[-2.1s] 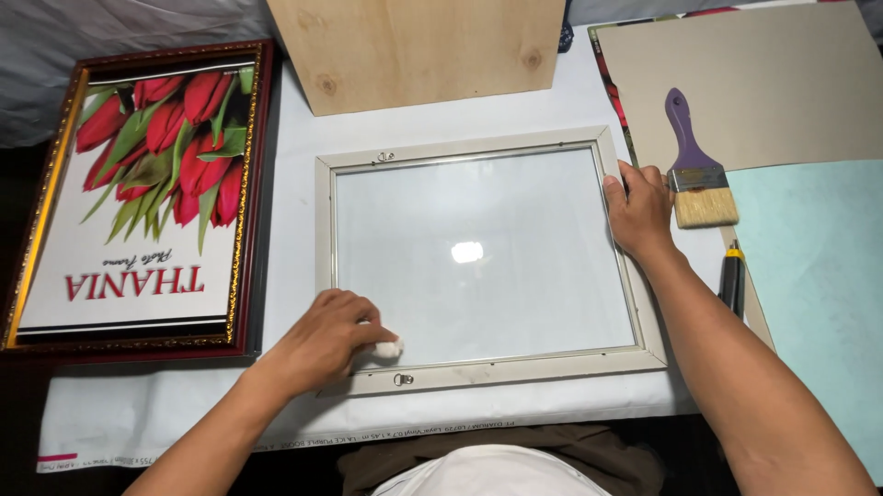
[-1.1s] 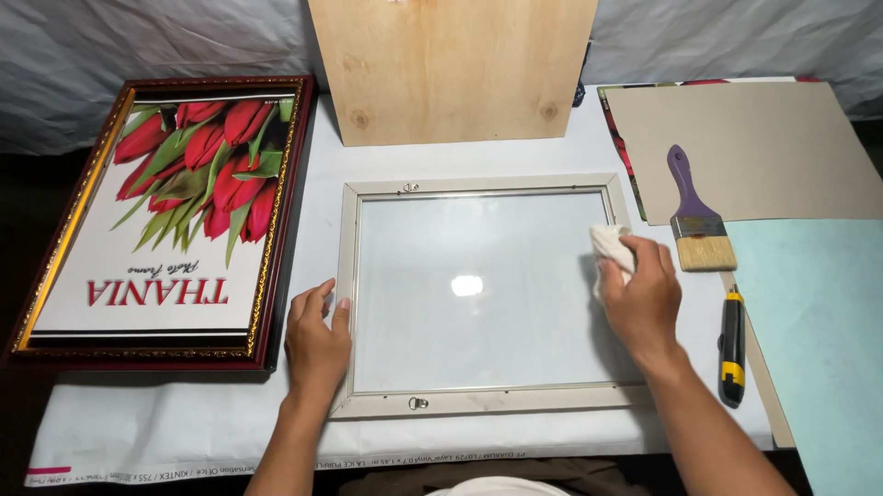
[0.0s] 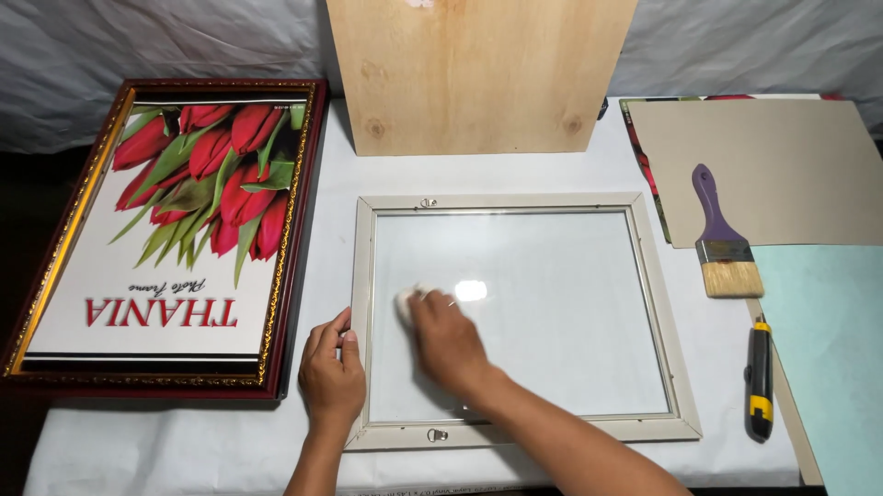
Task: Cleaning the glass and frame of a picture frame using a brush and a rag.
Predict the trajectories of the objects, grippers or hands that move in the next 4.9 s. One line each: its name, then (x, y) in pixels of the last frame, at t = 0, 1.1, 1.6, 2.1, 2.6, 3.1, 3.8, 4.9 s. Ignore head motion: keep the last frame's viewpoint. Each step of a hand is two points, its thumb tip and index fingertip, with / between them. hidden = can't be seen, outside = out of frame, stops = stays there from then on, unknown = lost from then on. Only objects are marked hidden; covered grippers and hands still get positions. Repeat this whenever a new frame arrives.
white cleaning rag: (408, 302) (382, 258) (403, 369) (428, 299) (480, 230) (476, 393) (513, 319) (577, 384)
right hand: (428, 328)/(414, 300) (399, 273)/(384, 260) (420, 375)/(396, 362) (451, 310)/(426, 291) (502, 249)/(480, 225) (498, 408)/(473, 392) (537, 332)/(514, 312) (599, 394)/(571, 383)

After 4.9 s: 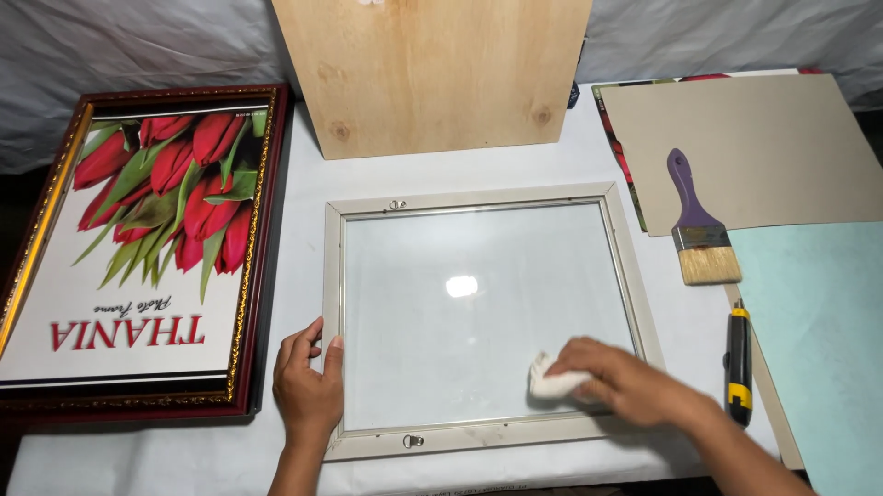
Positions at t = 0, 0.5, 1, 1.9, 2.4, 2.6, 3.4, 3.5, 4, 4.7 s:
white cleaning rag: (553, 379) (562, 270) (619, 299) (591, 231) (372, 234) (355, 269) (398, 232) (460, 226) (569, 302) (531, 353)
right hand: (575, 388)/(548, 378) (581, 287)/(563, 269) (620, 309)/(618, 278) (593, 249)/(601, 225) (390, 255)/(374, 237) (379, 288)/(358, 274) (413, 254)/(400, 237) (468, 248)/(457, 223) (583, 324)/(567, 298) (531, 385)/(529, 339)

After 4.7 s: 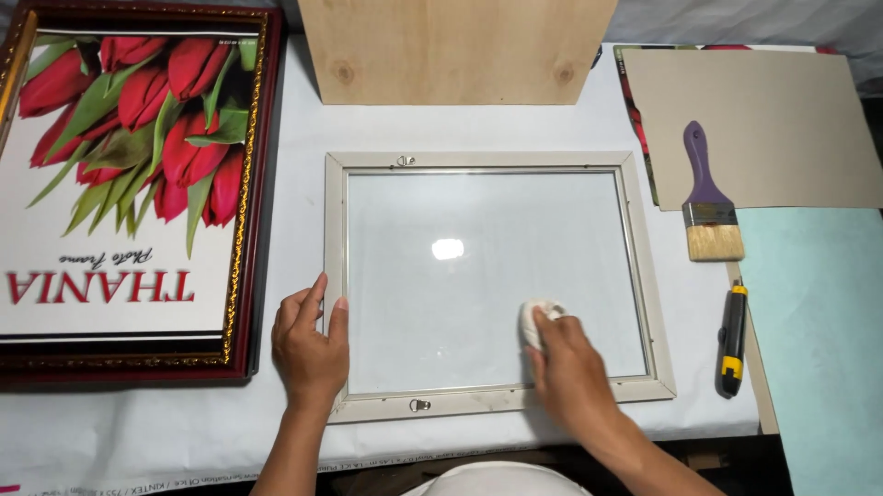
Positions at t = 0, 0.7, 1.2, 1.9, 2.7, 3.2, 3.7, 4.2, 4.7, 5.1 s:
white cleaning rag: (535, 318) (591, 289) (422, 285) (585, 248) (612, 228) (380, 250) (485, 200) (562, 196) (372, 191) (342, 303)
left hand: (340, 304)/(324, 278) (317, 303)/(317, 276) (320, 305)/(321, 278) (321, 304)/(317, 276) (319, 308)/(315, 279) (326, 309)/(313, 284) (330, 307)/(315, 282) (330, 307)/(315, 281) (327, 306)/(314, 280) (316, 304)/(316, 279)
right hand: (534, 349)/(534, 304) (587, 297)/(599, 266) (416, 315)/(419, 285) (577, 266)/(589, 240) (605, 236)/(617, 221) (376, 235)/(377, 219) (478, 214)/(480, 196) (565, 189)/(576, 169) (383, 222)/(369, 185) (363, 331)/(341, 321)

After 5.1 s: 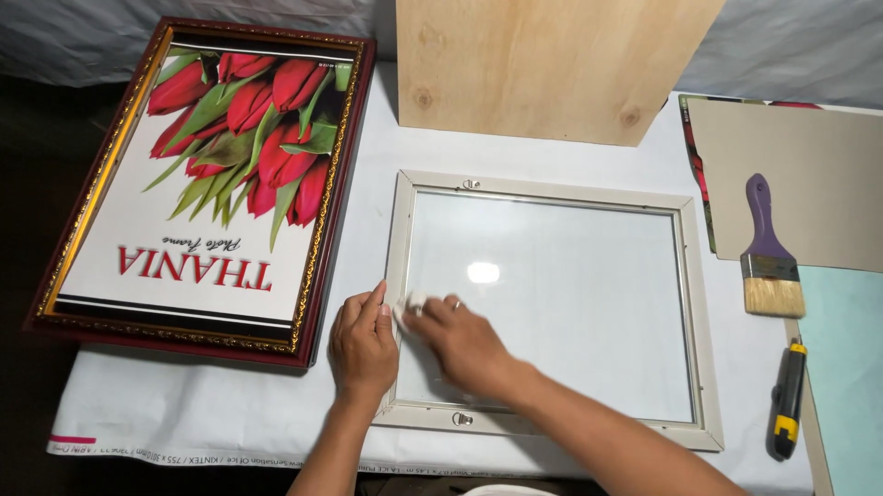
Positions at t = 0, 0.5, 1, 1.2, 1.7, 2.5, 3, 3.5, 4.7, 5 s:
white cleaning rag: (408, 307) (476, 345) (425, 254) (422, 197) (436, 186) (582, 199) (665, 207) (679, 259) (652, 397) (545, 400)
left hand: (382, 305)/(383, 282) (416, 328)/(424, 296) (411, 246)/(408, 229) (417, 200)/(406, 185) (436, 194)/(426, 191) (583, 206)/(571, 204) (666, 213)/(649, 212) (673, 260)/(667, 255) (655, 388)/(653, 402) (543, 384)/(551, 405)
right hand: (426, 337)/(405, 324) (493, 335)/(486, 318) (621, 272)/(630, 258) (693, 243)/(709, 227) (682, 233)/(681, 215) (680, 240)/(678, 215) (683, 242)/(680, 215) (682, 242)/(679, 217) (684, 239)/(690, 221) (685, 240)/(691, 223)

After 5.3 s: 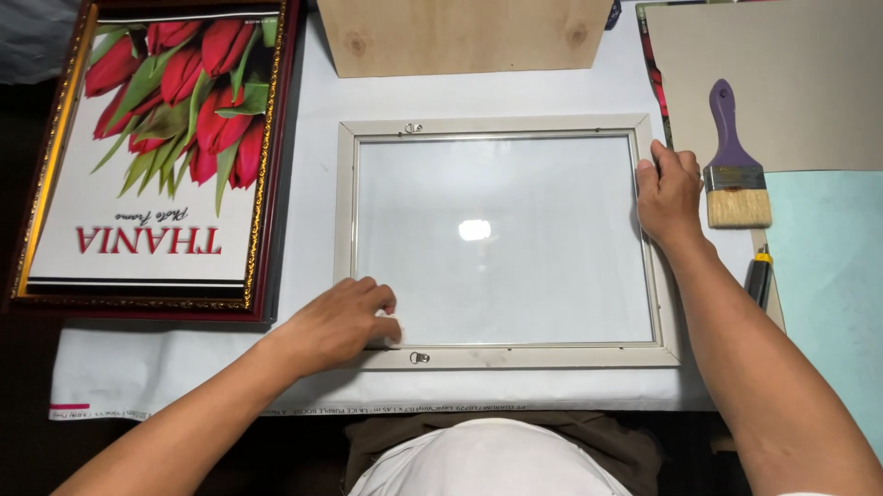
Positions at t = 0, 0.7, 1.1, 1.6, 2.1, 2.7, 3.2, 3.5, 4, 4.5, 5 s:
white cleaning rag: (382, 332) (555, 276) (548, 236) (394, 290) (464, 209) (622, 156) (402, 157) (363, 164) (362, 335) (419, 177) (436, 218)
left hand: (377, 319)/(392, 341) (402, 271)/(387, 238) (329, 287)/(331, 263) (331, 294)/(328, 267) (333, 293)/(331, 266) (331, 295)/(329, 269) (331, 293)/(329, 269) (328, 295)/(327, 270) (327, 296)/(326, 270) (341, 298)/(324, 271) (344, 298)/(327, 272)
right hand: (646, 163)/(652, 146) (567, 275)/(562, 251) (549, 257)/(562, 242) (392, 273)/(395, 279) (462, 229)/(470, 220) (621, 156)/(636, 151) (404, 175)/(406, 154) (376, 177)/(363, 160) (371, 354)/(361, 336) (435, 194)/(421, 175) (457, 222)/(437, 207)

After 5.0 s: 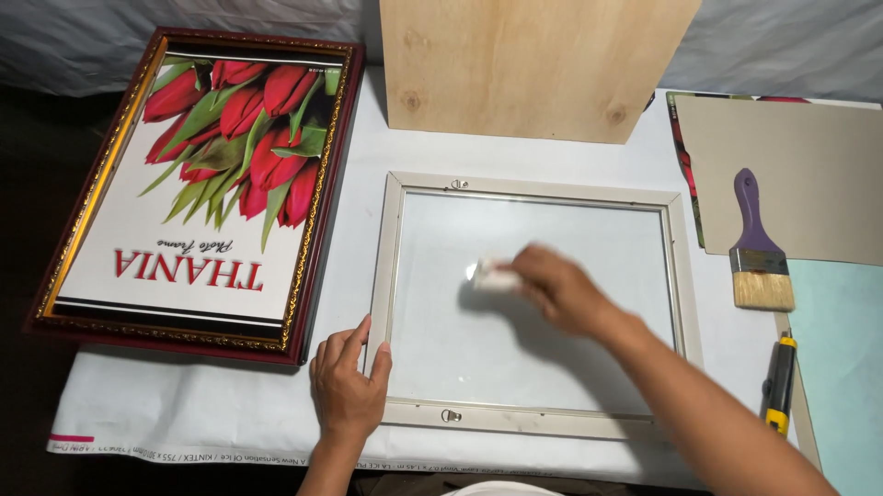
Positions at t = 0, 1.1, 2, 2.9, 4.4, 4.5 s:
white cleaning rag: (494, 277) (565, 223) (611, 268) (393, 364) (424, 188) (443, 190)
right hand: (516, 283)/(495, 266) (581, 240)/(569, 220) (630, 282)/(617, 267) (417, 370)/(395, 368) (432, 217)/(418, 200) (448, 222)/(434, 201)

